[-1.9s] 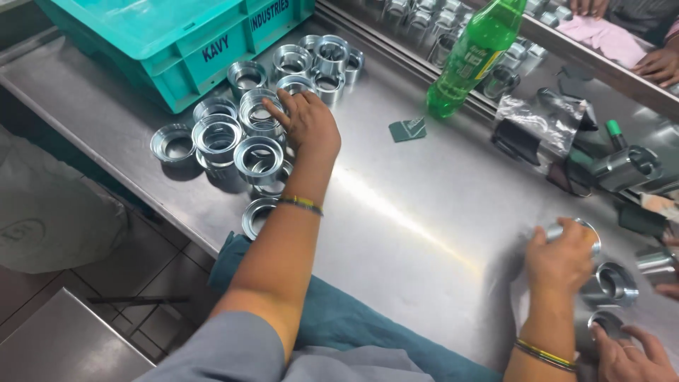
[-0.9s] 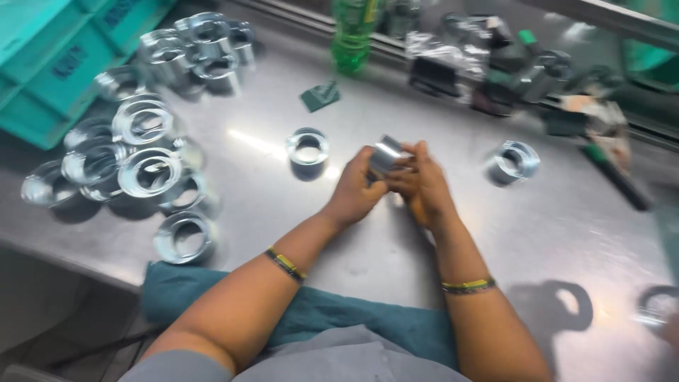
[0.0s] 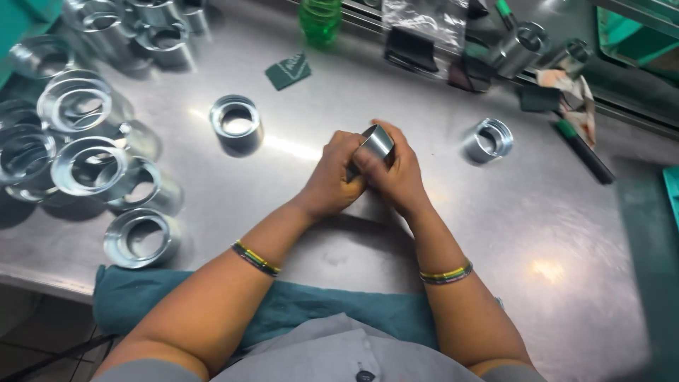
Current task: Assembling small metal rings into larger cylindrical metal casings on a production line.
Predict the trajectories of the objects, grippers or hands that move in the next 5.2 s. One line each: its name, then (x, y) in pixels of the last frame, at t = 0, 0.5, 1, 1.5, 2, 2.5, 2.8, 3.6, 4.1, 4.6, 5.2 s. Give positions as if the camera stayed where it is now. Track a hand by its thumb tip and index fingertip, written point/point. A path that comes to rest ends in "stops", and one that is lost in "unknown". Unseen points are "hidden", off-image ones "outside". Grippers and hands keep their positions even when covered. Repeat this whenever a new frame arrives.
shiny steel cylindrical casing: (236, 122) (236, 122) (236, 122) (236, 122) (236, 122) (236, 122) (250, 117) (372, 145) (372, 140) (369, 141) (341, 132)
shiny steel cylindrical casing: (375, 146) (379, 152) (373, 148) (365, 149) (353, 144) (359, 138) (472, 121) (590, 194) stops
left hand: (363, 173)/(370, 144) (366, 184)/(381, 143) (365, 184)/(379, 143) (366, 174)/(370, 147) (316, 125)/(335, 129) (318, 110)/(361, 131) (295, 130)/(258, 109) (363, 177)/(372, 130) (368, 169)/(370, 129) (369, 173)/(371, 128) (311, 108)/(337, 118)
right hand: (362, 152)/(374, 124) (398, 127)/(375, 136) (384, 133)/(372, 125) (382, 131)/(371, 131) (351, 163)/(364, 122) (361, 163)/(367, 146) (459, 143)/(469, 131) (387, 116)/(365, 122) (374, 131)/(366, 113) (374, 136)/(371, 112) (339, 167)/(360, 111)

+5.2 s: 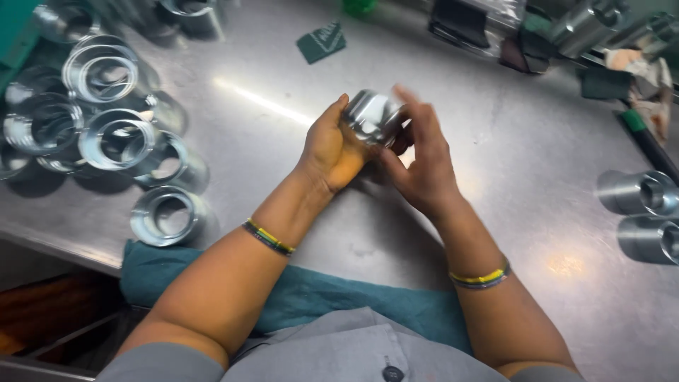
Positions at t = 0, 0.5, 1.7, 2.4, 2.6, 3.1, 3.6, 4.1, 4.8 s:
shiny steel cylindrical casing: (372, 117) (405, 142) (555, 170) stops
shiny steel cylindrical casing: hidden hidden hidden hidden hidden hidden (359, 177) (359, 177) (378, 155)
shiny steel cylindrical casing: hidden hidden hidden hidden hidden (358, 174) (325, 218) (310, 207) (285, 189)
left hand: (342, 94)/(368, 105) (366, 94)/(356, 85) (345, 114)/(353, 107) (328, 117)/(341, 106) (345, 120)/(366, 101) (359, 153)/(381, 136) (314, 188)/(309, 182) (346, 182)/(353, 177) (394, 140)/(375, 159)
right hand: (369, 153)/(392, 97) (405, 158)/(411, 143) (449, 171)/(454, 161) (453, 170)/(456, 160) stops

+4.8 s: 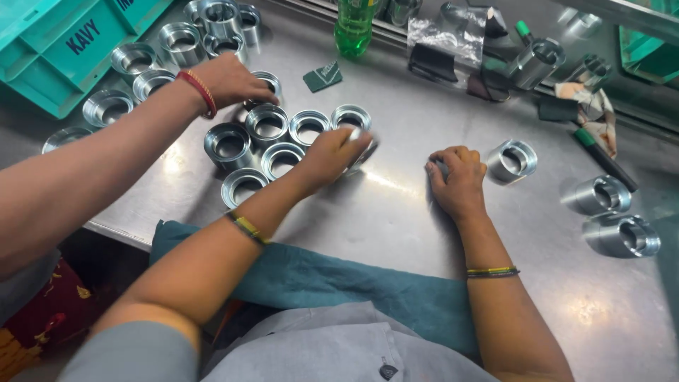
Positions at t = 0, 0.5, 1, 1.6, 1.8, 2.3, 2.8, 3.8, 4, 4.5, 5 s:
shiny steel cylindrical casing: (355, 149) (376, 125) (385, 125) (388, 131) (390, 128) (391, 123) (389, 121) (370, 123) (411, 130) (538, 136) (540, 141)
shiny steel cylindrical casing: (350, 122) (350, 122) (350, 122) (350, 122) (350, 122) (350, 122) (350, 122) (350, 122) (350, 122) (349, 132) (374, 129)
left hand: (370, 138)/(355, 156) (382, 133)/(377, 120) (388, 154)/(389, 124) (383, 163)/(389, 121) (384, 161)/(392, 120) (381, 162)/(390, 120) (380, 158)/(387, 119) (346, 108)/(378, 120) (382, 126)/(398, 141) (364, 151)/(356, 139) (376, 155)/(376, 134)
right hand: (428, 167)/(432, 161) (416, 131)/(424, 138) (411, 108)/(373, 132) (405, 114)/(389, 114) (404, 117)/(389, 111) (392, 129)/(392, 110) (391, 122)/(384, 115) (357, 161)/(360, 133) (403, 159)/(407, 145) (514, 151)/(521, 137) (391, 126)/(377, 120)

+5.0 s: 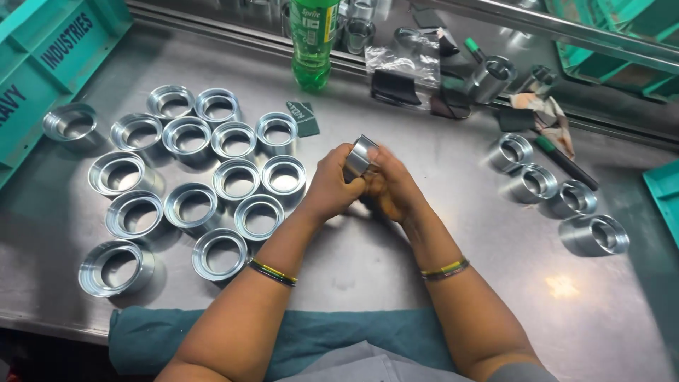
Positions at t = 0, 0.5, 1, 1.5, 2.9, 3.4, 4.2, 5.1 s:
shiny steel cylindrical casing: (361, 157) (367, 157) (369, 157) (347, 171) (512, 191) stops
shiny steel cylindrical casing: (283, 177) (283, 177) (283, 177) (283, 177) (373, 159) (371, 162) (405, 158) (478, 139)
shiny steel cylindrical casing: (277, 133) (277, 133) (277, 133) (277, 133) (277, 133) (277, 133) (290, 122) (376, 157)
left hand: (361, 177)/(359, 156) (361, 183)/(360, 153) (361, 182)/(363, 152) (321, 136)/(334, 158) (367, 185)/(369, 148) (366, 187)/(369, 151) (319, 147)/(286, 121) (370, 187)/(369, 151)
right hand: (374, 149)/(358, 143) (383, 142)/(359, 149) (383, 140)/(360, 148) (367, 151)/(356, 164) (386, 148)/(365, 144) (388, 145)/(367, 147) (398, 172)/(408, 168) (378, 156)/(370, 147)

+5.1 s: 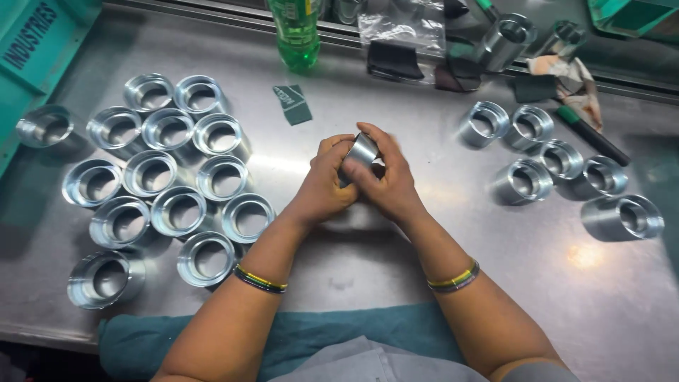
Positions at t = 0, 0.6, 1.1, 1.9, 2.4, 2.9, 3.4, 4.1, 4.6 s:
shiny steel cylindrical casing: (362, 154) (359, 159) (345, 143) (335, 149) (460, 142) (477, 158) stops
shiny steel cylindrical casing: (219, 137) (219, 137) (219, 137) (219, 137) (231, 130) (345, 143) (373, 155) (366, 155) (349, 153)
left hand: (362, 182)/(360, 142) (358, 186)/(364, 145) (343, 138)/(352, 138) (308, 121)/(340, 136) (296, 148)/(251, 115) (355, 166)/(350, 149) (364, 188)/(371, 148) (362, 184)/(368, 144) (317, 133)/(334, 147)
right hand: (367, 150)/(360, 138) (374, 146)/(365, 135) (379, 139)/(353, 144) (328, 180)/(334, 152) (440, 138)/(456, 127) (365, 156)/(377, 131) (372, 149)/(370, 128) (380, 142)/(362, 134) (373, 142)/(357, 155)

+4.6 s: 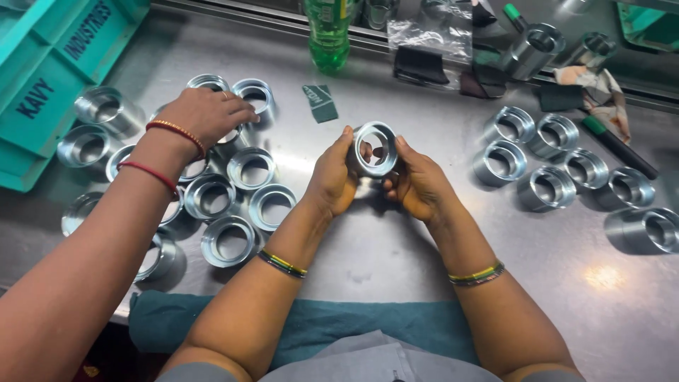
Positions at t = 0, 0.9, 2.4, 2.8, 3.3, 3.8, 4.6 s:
shiny steel cylindrical casing: (509, 127) (509, 127) (509, 127) (509, 127) (509, 127) (522, 127) (591, 174)
shiny steel cylindrical casing: (373, 150) (465, 118) (465, 118) (465, 118) (465, 118) (485, 107) (564, 138)
shiny steel cylindrical casing: (253, 101) (353, 139) (383, 149) (374, 173) (429, 130) (458, 129) (532, 155)
shiny steel cylindrical casing: (251, 170) (251, 170) (251, 170) (251, 170) (270, 173) (350, 151) (361, 138)
left hand: (343, 129)/(359, 144) (359, 155)/(351, 151) (382, 173)/(387, 147) (354, 130)/(361, 160) (352, 158)/(321, 149) (363, 170)/(350, 145) (369, 164)/(367, 141)
right hand: (398, 141)/(381, 153) (388, 152)/(391, 136) (405, 134)/(379, 135) (381, 150)/(375, 161) (417, 157)/(423, 143) (444, 146)/(461, 126) (434, 121)/(445, 102)

